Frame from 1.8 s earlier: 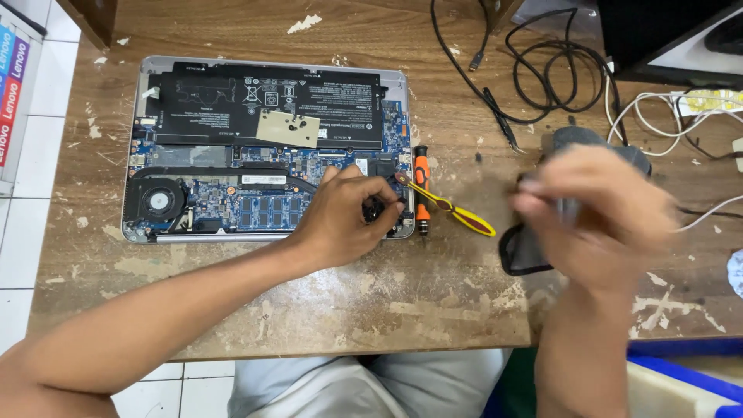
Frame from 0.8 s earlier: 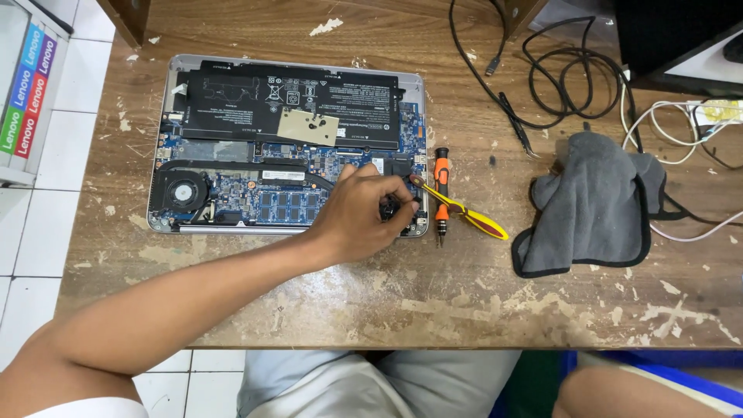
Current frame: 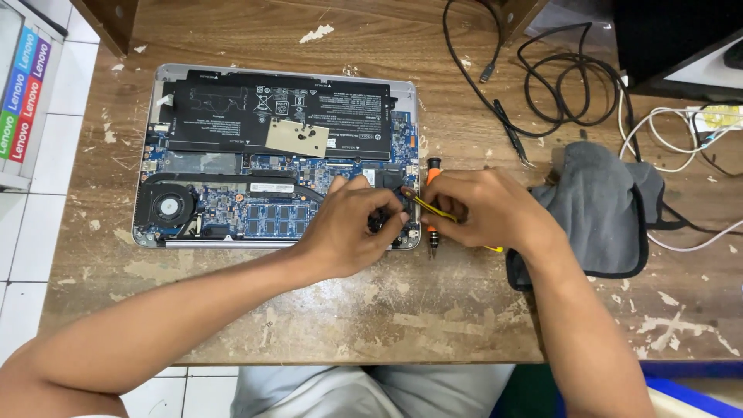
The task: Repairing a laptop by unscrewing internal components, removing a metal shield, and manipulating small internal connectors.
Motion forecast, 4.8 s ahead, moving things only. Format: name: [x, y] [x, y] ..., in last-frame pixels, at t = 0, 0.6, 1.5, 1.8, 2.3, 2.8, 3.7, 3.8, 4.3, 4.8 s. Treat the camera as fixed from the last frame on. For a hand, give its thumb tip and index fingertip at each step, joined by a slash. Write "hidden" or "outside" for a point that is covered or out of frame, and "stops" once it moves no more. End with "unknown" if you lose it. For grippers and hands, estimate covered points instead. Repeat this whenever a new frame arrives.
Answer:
yellow and red toothbrush: [452, 218] [454, 207] [464, 199] [470, 181] [460, 197] [453, 215] [457, 195] [457, 200] [451, 210] [450, 209]
left hand: [402, 217]/[398, 224] [397, 216]/[398, 220] [396, 218]/[399, 220] [397, 218]/[402, 220] [402, 225]/[400, 220] [401, 223]/[399, 220] [405, 227]/[408, 203] [404, 228]/[412, 189] [407, 229]/[414, 168] [406, 229]/[415, 166]
right hand: [427, 222]/[435, 207] [435, 211]/[434, 214] [432, 202]/[448, 208] [443, 181]/[457, 187] [431, 200]/[447, 204] [420, 215]/[437, 217] [426, 199]/[445, 202] [426, 202]/[445, 208] [413, 211]/[428, 214] [422, 206]/[429, 209]

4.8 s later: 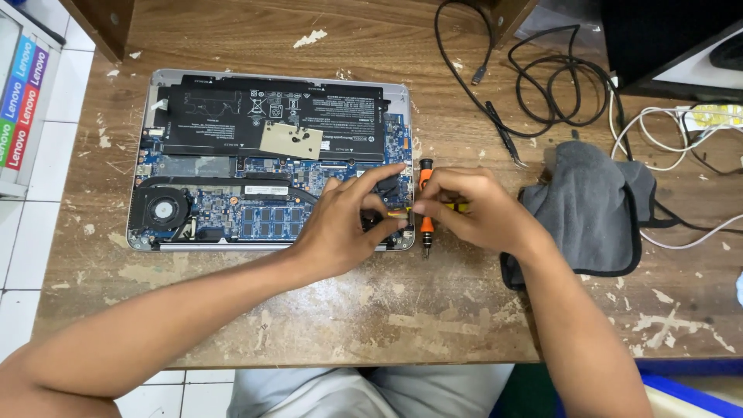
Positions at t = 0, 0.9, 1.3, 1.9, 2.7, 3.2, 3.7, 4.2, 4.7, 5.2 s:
yellow and red toothbrush: [442, 209] [444, 202] [439, 209] [440, 213] [443, 193] [440, 208] [440, 208] [440, 203] [439, 213] [440, 203]

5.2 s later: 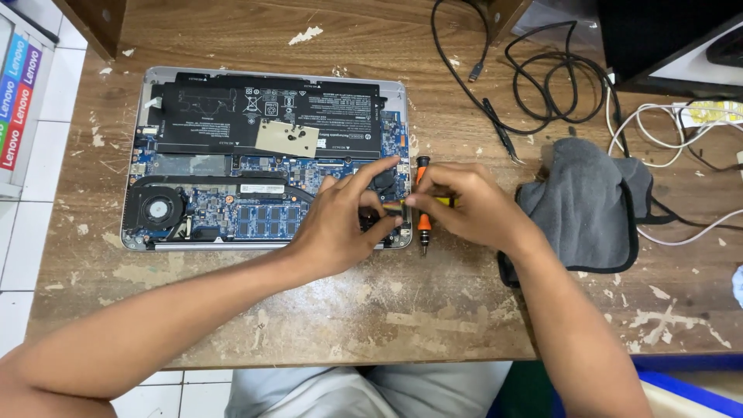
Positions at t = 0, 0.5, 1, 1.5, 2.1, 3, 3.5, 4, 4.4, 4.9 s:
right hand: [410, 199]/[417, 204] [405, 208]/[415, 215] [411, 196]/[420, 200] [407, 212]/[417, 218] [405, 215]/[414, 220] [409, 200]/[417, 205] [409, 203]/[422, 204] [407, 210]/[422, 212] [402, 214]/[416, 209] [414, 194]/[424, 192]

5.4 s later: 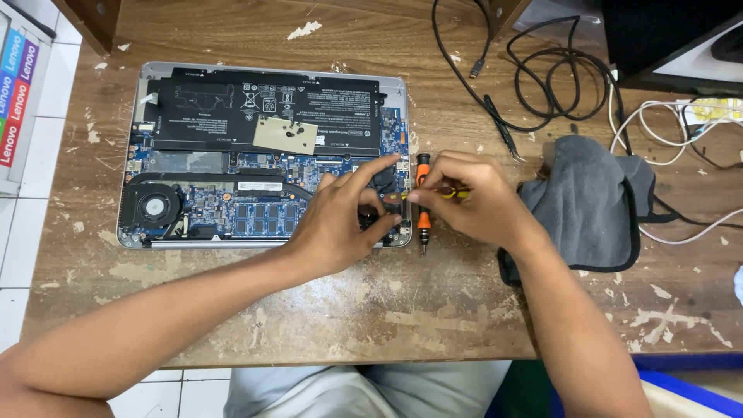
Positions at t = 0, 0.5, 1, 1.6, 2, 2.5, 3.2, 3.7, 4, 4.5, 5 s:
yellow and red toothbrush: [439, 195] [435, 212] [439, 197] [439, 198] [434, 205] [439, 216] [433, 212] [439, 198] [439, 203] [433, 210] [440, 190]
right hand: [412, 196]/[423, 198] [404, 216]/[414, 219] [416, 196]/[421, 200] [414, 198]/[420, 204] [405, 208]/[417, 211] [408, 218]/[418, 223] [403, 214]/[413, 221] [412, 199]/[423, 203] [412, 204]/[422, 210] [402, 210]/[412, 216] [412, 195]/[428, 194]

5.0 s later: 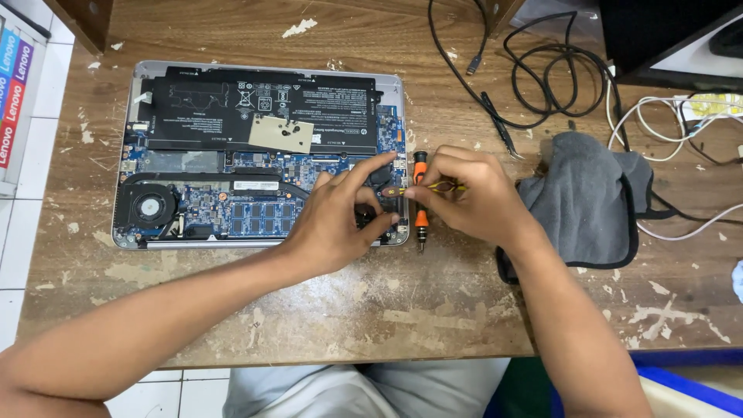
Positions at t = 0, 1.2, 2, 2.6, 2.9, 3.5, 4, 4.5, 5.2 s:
yellow and red toothbrush: [438, 188] [442, 184] [437, 198] [431, 209] [429, 209] [436, 200] [435, 194] [431, 213] [432, 212]
right hand: [409, 194]/[425, 193] [412, 183]/[431, 186] [412, 198]/[423, 205] [398, 210]/[415, 214] [401, 210]/[413, 215] [410, 201]/[422, 208] [412, 192]/[423, 196] [402, 216]/[419, 220] [401, 214]/[418, 219]

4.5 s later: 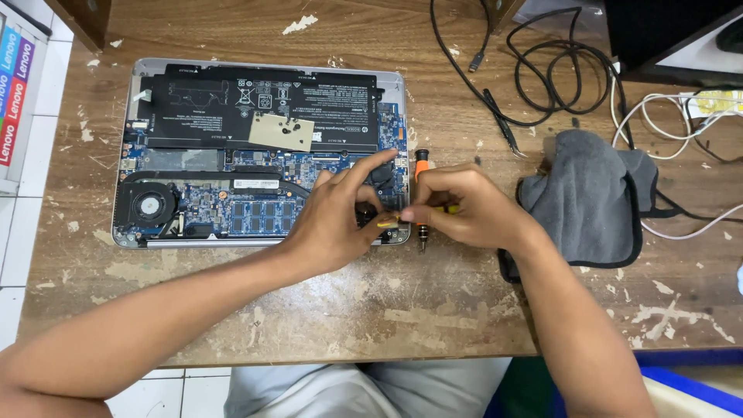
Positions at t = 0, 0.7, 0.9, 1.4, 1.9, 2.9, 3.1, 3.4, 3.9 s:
yellow and red toothbrush: [432, 212] [433, 211] [433, 200] [434, 203] [430, 203] [432, 199] [438, 199] [440, 192] [439, 189]
right hand: [402, 216]/[419, 219] [402, 213]/[419, 219] [406, 196]/[421, 203] [401, 204]/[416, 211] [402, 202]/[417, 209] [402, 201]/[416, 204] [403, 203]/[425, 205] [409, 195]/[434, 199] [410, 190]/[428, 193]

